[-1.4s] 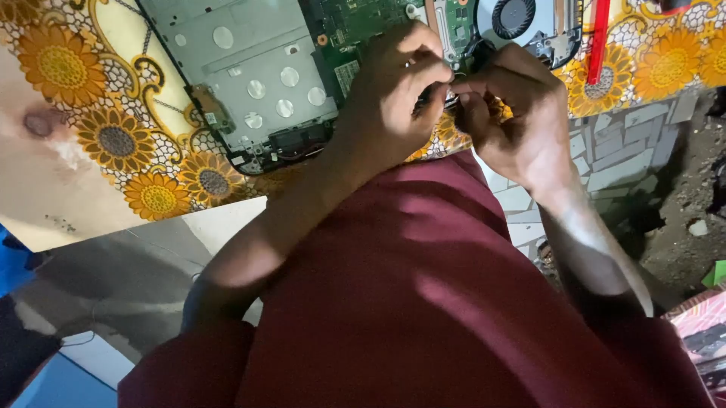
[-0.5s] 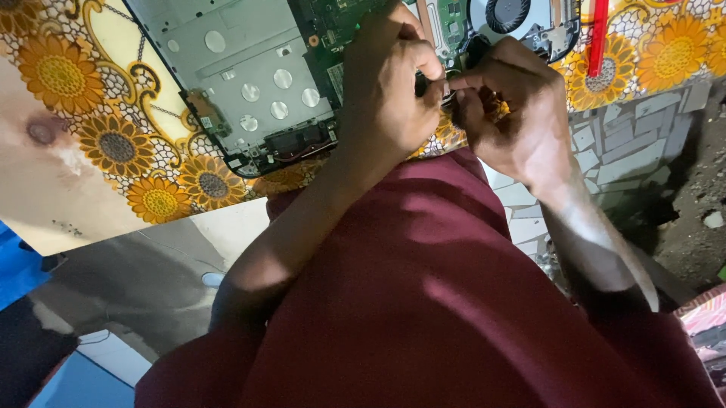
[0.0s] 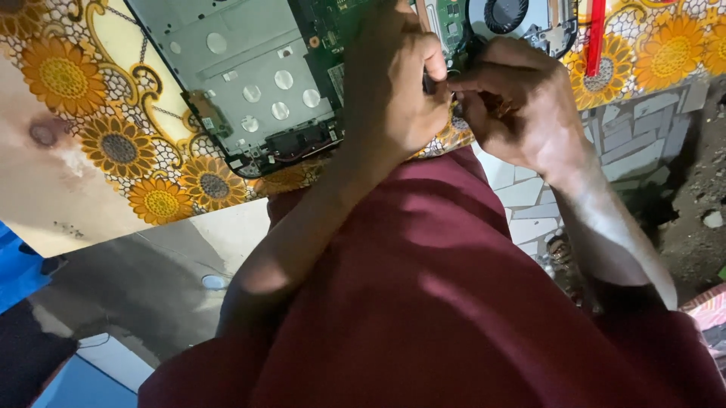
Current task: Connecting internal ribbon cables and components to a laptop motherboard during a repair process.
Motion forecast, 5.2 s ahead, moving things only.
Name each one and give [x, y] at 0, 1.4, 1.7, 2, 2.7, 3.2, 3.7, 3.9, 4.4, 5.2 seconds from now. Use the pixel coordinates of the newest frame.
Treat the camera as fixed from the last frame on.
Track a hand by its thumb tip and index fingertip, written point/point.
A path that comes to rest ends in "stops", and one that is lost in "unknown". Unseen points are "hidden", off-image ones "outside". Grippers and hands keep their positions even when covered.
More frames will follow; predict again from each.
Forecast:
thin black and white antenna wires: [450, 91] [426, 103] [442, 96] [458, 89] [474, 76] [470, 82] [471, 81] [472, 79] [473, 78] [470, 84]
left hand: [435, 88]/[426, 83] [420, 113]/[422, 91] [428, 109]/[419, 92] [439, 90]/[424, 88] [444, 105]/[468, 63] [467, 95]/[464, 76] [466, 95]/[462, 85] [466, 92]/[463, 86] [464, 84]/[461, 85] [465, 93]/[460, 88]
right hand: [475, 90]/[449, 88] [446, 103]/[446, 109] [520, 90]/[502, 61] [489, 103]/[484, 97] [482, 83]/[488, 87] [481, 94]/[479, 88] [486, 91]/[478, 89] [486, 92]/[478, 82] [478, 92]/[480, 87] [490, 81]/[486, 90]

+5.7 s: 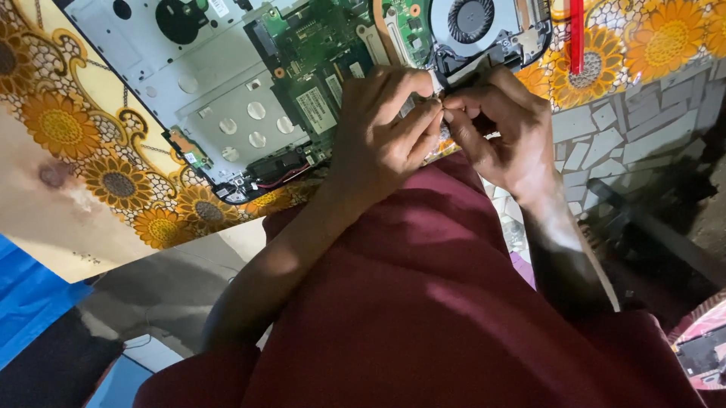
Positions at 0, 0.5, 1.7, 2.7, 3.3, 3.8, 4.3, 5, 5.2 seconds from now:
thin black and white antenna wires: [438, 101] [435, 102] [422, 110] [427, 109] [426, 108] [424, 106] [425, 105] [432, 100] [437, 106]
left hand: [435, 104]/[425, 108] [429, 114]/[418, 100] [411, 119]/[400, 114] [411, 117]/[405, 122] [407, 124]/[405, 125] [403, 133]/[399, 128] [403, 131]/[396, 129] [413, 115]/[420, 103] [416, 112]/[423, 112]
right hand: [455, 114]/[450, 106] [452, 111]/[455, 111] [453, 107]/[443, 110] [450, 108]/[445, 116] [449, 103]/[449, 99] [441, 104]/[449, 98] [438, 106]/[453, 101] [439, 115]/[453, 104] [465, 106]/[461, 107]

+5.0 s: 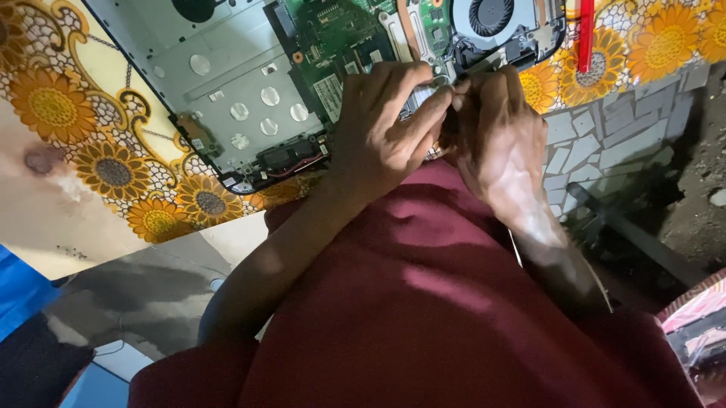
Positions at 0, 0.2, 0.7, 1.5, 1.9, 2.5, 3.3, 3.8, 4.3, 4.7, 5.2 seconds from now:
left hand: [431, 105]/[442, 90] [434, 101]/[444, 100] [437, 114]/[441, 98] [435, 102]/[448, 99] [439, 104]/[448, 92] [445, 111]/[447, 97] [441, 117]/[439, 113] [436, 111]/[435, 115] [439, 115]/[442, 102] [446, 110]/[446, 95] [449, 104]/[450, 92]
right hand: [456, 106]/[471, 94] [484, 96]/[481, 97] [485, 107]/[481, 98] [474, 105]/[466, 103] [486, 109]/[480, 111] [469, 98]/[468, 96] [475, 92]/[466, 95] [474, 97]/[464, 98] [468, 90]/[474, 85] [480, 95]/[480, 101] [475, 96]/[479, 103]

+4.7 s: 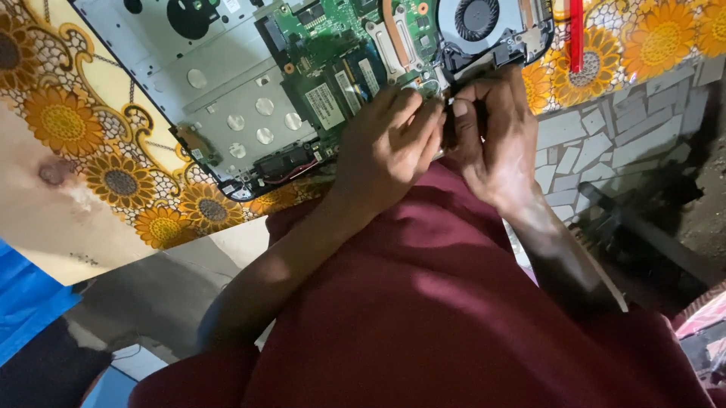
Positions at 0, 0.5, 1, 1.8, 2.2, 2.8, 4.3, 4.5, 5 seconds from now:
right hand: [467, 99]/[468, 105] [463, 101]/[468, 108] [456, 104]/[460, 101] [452, 103]/[459, 103] [449, 99]/[460, 98] [460, 94]/[453, 104] [461, 99]/[451, 102] [459, 91]/[452, 101] [453, 94]/[459, 96]

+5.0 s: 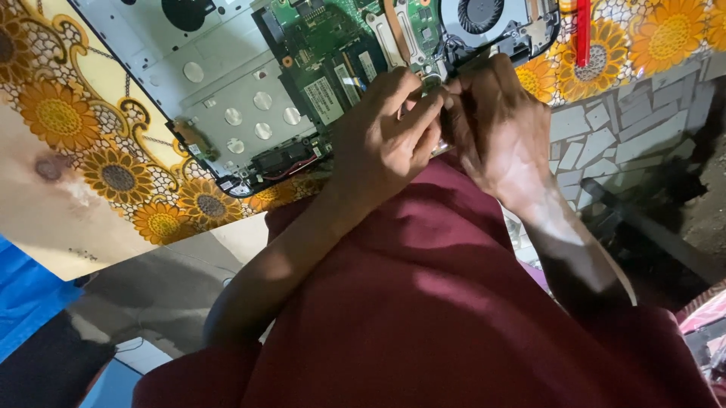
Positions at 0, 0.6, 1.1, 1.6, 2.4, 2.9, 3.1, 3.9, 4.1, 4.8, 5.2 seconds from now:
left hand: [431, 104]/[431, 97] [428, 122]/[439, 82] [434, 94]/[430, 86] [437, 89]/[449, 87] [414, 89]/[424, 91] [426, 95]/[425, 96] [425, 100]/[426, 96] [449, 100]/[448, 95] [449, 96]/[446, 96] [431, 89]/[435, 98] [418, 95]/[442, 89]
right hand: [456, 88]/[462, 90] [459, 95]/[463, 97] [459, 94]/[459, 105] [460, 106]/[463, 107] [443, 113]/[443, 102] [460, 108]/[456, 98] [457, 106]/[455, 96] [456, 102]/[455, 94] [458, 105]/[457, 98] [450, 102]/[454, 94] [446, 105]/[449, 99]

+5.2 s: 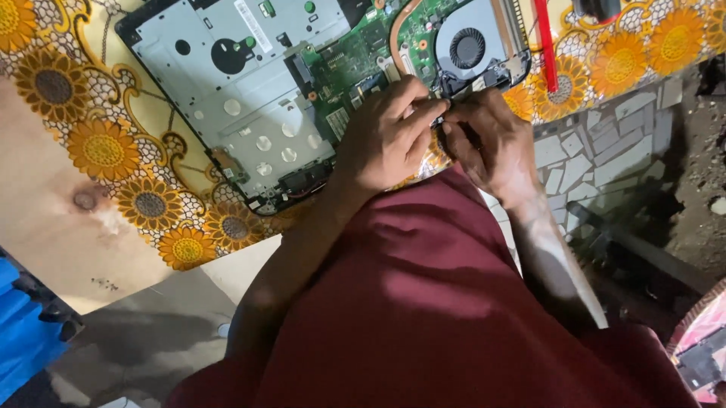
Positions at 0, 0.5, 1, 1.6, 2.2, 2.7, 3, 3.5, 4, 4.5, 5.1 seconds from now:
left hand: [422, 118]/[443, 112] [430, 120]/[437, 110] [426, 123]/[438, 111] [428, 128]/[441, 108] [432, 137]/[440, 118] [427, 122]/[430, 132] [434, 122]/[442, 123] [440, 125]/[435, 124] [437, 134]/[447, 106] [434, 129]/[447, 104] [425, 124]/[434, 109]
right hand: [446, 126]/[448, 120] [448, 119]/[446, 119] [452, 116]/[445, 118] [458, 121]/[457, 121] [449, 126]/[448, 122] [450, 120]/[452, 119] [451, 119]/[451, 115] [456, 117]/[456, 113] stops

